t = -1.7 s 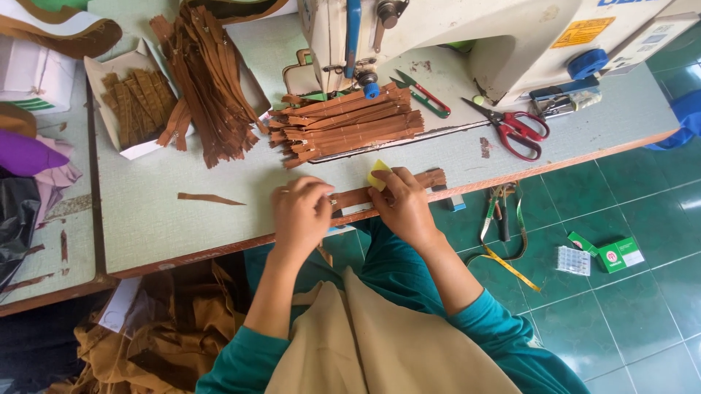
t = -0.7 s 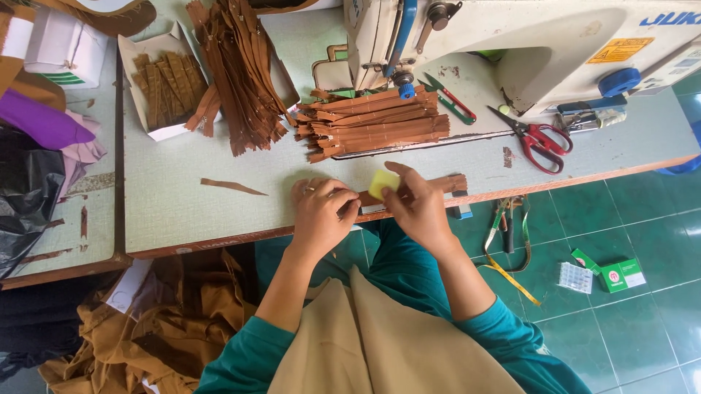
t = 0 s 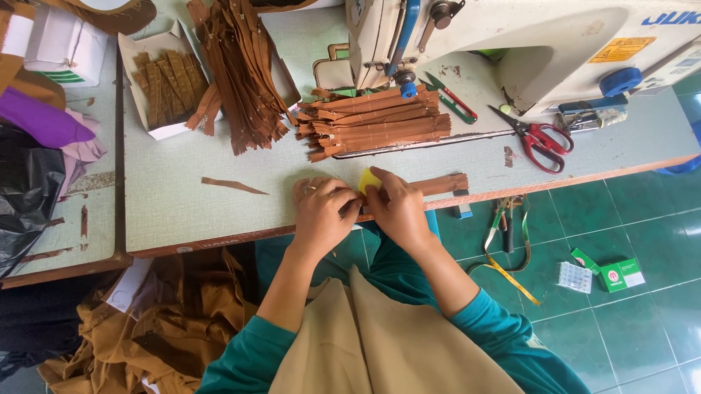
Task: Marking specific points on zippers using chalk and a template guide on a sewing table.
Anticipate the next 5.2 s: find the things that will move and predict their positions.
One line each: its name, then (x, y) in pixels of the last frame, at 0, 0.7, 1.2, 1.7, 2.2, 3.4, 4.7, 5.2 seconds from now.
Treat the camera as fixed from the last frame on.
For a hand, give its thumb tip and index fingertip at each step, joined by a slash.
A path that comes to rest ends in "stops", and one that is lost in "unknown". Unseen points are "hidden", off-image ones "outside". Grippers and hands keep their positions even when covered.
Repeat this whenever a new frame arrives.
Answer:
yellow tailor's chalk: (368, 181) (372, 200) (382, 195) (503, 160) (485, 157) (460, 92) (419, 135) (393, 162)
brown zipper: (388, 194) (392, 192) (395, 193) (398, 196) (405, 185) (378, 130) hidden hidden
brown zipper: hidden hidden hidden hidden hidden hidden (327, 138) (349, 160)
left hand: (356, 201)/(357, 198) (357, 200)/(359, 199) (357, 201)/(359, 194) (358, 204)/(352, 193) (357, 193)/(352, 191) (336, 142)/(337, 138) (366, 169)/(361, 141) (376, 186)/(377, 162)
right hand: (374, 186)/(373, 169) (376, 206)/(375, 189) (384, 201)/(386, 190) (492, 171)/(499, 157) (458, 180)/(474, 155) (432, 124)/(454, 96) (395, 171)/(410, 136) (384, 191)/(388, 167)

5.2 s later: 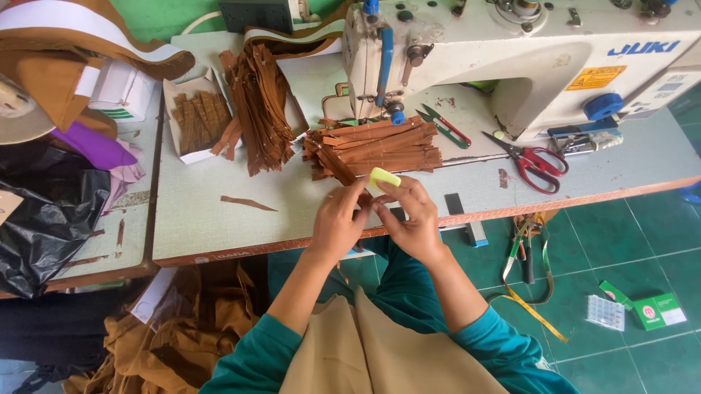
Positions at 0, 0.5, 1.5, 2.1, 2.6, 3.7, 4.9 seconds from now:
yellow tailor's chalk: (383, 178) (482, 179) (488, 181) stops
brown zipper: (346, 177) (398, 205) (394, 211) stops
left hand: (373, 203)/(371, 179) (360, 213)/(354, 214) (360, 220)/(358, 216) (357, 219)/(355, 218) (356, 220)/(354, 218) (353, 219)/(352, 217) (358, 216)/(354, 215)
right hand: (376, 205)/(378, 183) (461, 198)/(482, 178) stops

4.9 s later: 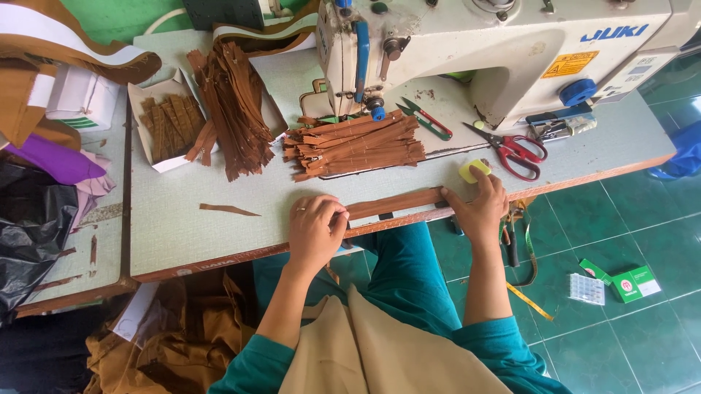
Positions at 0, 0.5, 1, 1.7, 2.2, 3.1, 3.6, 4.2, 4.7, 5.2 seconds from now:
left hand: (346, 214)/(342, 214) (345, 215)/(341, 215) (345, 215)/(341, 214) (345, 214)/(343, 208) (344, 215)/(344, 205) (346, 214)/(345, 205) (346, 215)/(345, 214) (346, 213)/(345, 201) (348, 211)/(345, 195) (347, 207)/(348, 192)

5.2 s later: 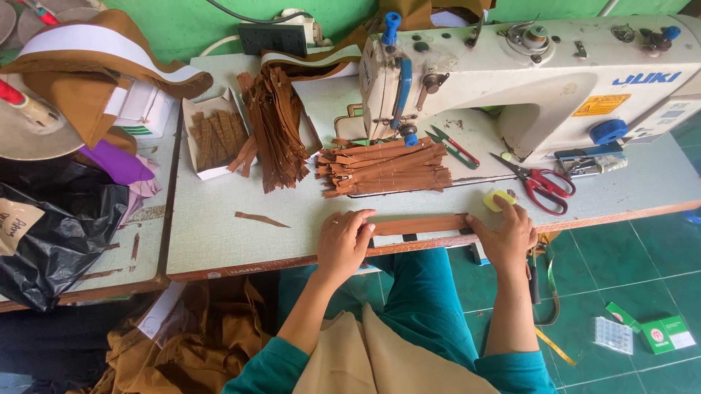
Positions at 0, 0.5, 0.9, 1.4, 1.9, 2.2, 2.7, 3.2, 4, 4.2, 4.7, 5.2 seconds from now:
left hand: (372, 226)/(374, 212) (378, 234)/(377, 214) (376, 233)/(375, 215) (376, 232)/(376, 215) (374, 231)/(376, 214) (367, 228)/(372, 207) (363, 224)/(369, 205) (368, 228)/(370, 210) (369, 230)/(370, 225) (369, 231)/(370, 228) stops

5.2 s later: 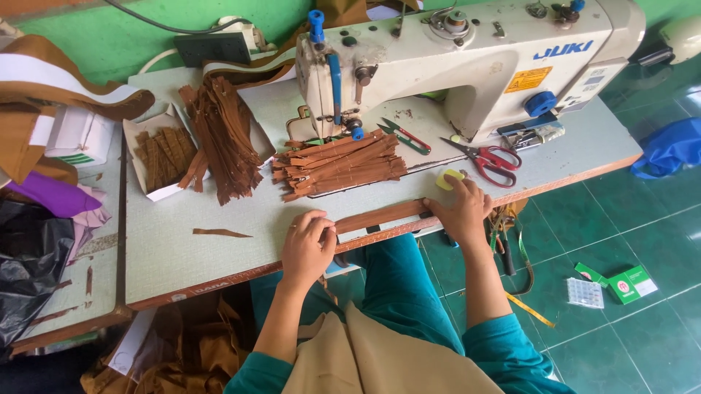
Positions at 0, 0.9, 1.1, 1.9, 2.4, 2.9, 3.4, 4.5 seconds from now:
left hand: (332, 230)/(332, 229) (329, 228)/(329, 214) (336, 229)/(331, 218) (335, 228)/(332, 218) (337, 228)/(332, 226) stops

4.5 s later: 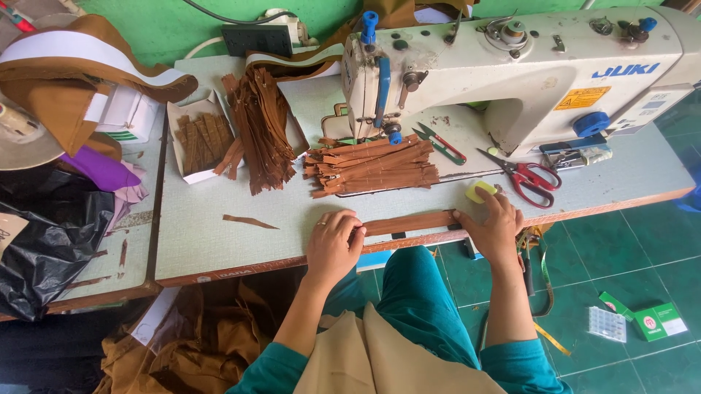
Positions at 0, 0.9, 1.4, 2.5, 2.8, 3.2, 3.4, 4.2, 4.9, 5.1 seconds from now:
left hand: (362, 231)/(358, 230) (362, 231)/(359, 230) (362, 231)/(359, 230) (360, 231)/(357, 233) (360, 233)/(359, 234) (358, 233)/(359, 234) (358, 234)/(359, 233) (436, 235)/(446, 223) stops

